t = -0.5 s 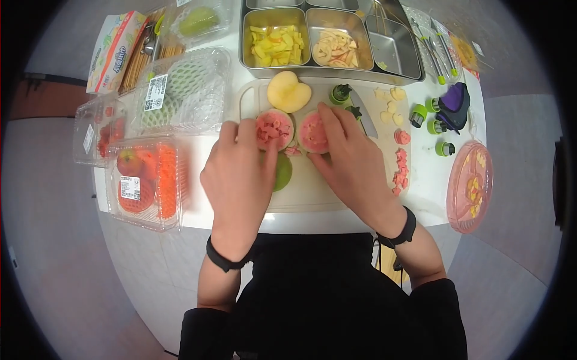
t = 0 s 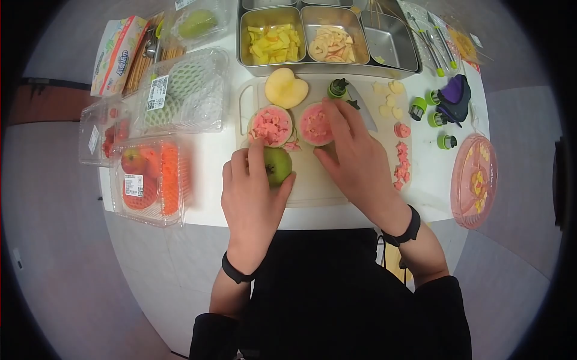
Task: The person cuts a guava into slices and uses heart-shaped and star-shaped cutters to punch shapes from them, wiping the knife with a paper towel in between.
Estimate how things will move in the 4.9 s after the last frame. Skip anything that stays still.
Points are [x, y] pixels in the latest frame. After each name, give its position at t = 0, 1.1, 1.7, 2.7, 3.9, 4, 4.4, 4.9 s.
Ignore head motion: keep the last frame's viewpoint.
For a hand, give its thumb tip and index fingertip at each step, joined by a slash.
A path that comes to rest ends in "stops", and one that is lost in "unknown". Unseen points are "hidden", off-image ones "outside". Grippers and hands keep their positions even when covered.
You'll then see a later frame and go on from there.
guava half with green skin: [273, 167] [276, 174] [283, 185] [300, 184] [265, 174] [253, 168] [240, 168] [318, 125]
kitchen knife with cream handle: [368, 119] [368, 119] [398, 135] [377, 165] [386, 165] [378, 169] [392, 150] [375, 137]
left hand: [287, 176]/[263, 142] [238, 168]/[272, 142] [248, 189]/[286, 141] [265, 165]/[306, 150] [274, 185]/[258, 151] [242, 175]/[243, 145] [208, 163]/[236, 139] [324, 149]/[333, 107]
right hand: [323, 151]/[328, 103] [384, 172]/[391, 153] [404, 167]/[396, 169] [385, 193]/[371, 174] [387, 190]/[380, 172] [383, 190]/[378, 175] [394, 174]/[399, 162] [376, 158]/[387, 149]

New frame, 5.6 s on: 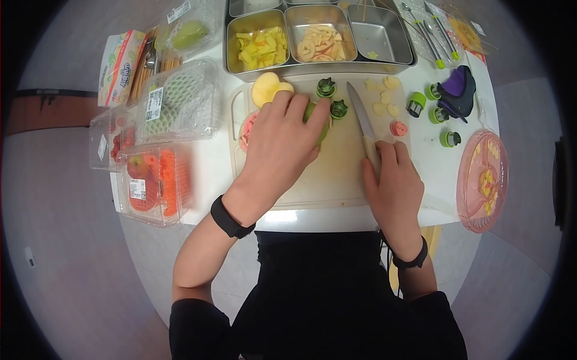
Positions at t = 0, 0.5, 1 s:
guava half with green skin: [312, 121] [317, 93] [317, 96]
left hand: [310, 142]/[324, 104] [318, 115]/[326, 78] [319, 115]/[320, 78]
right hand: [369, 162]/[380, 149] [369, 161]/[380, 149] [360, 146]/[375, 122]

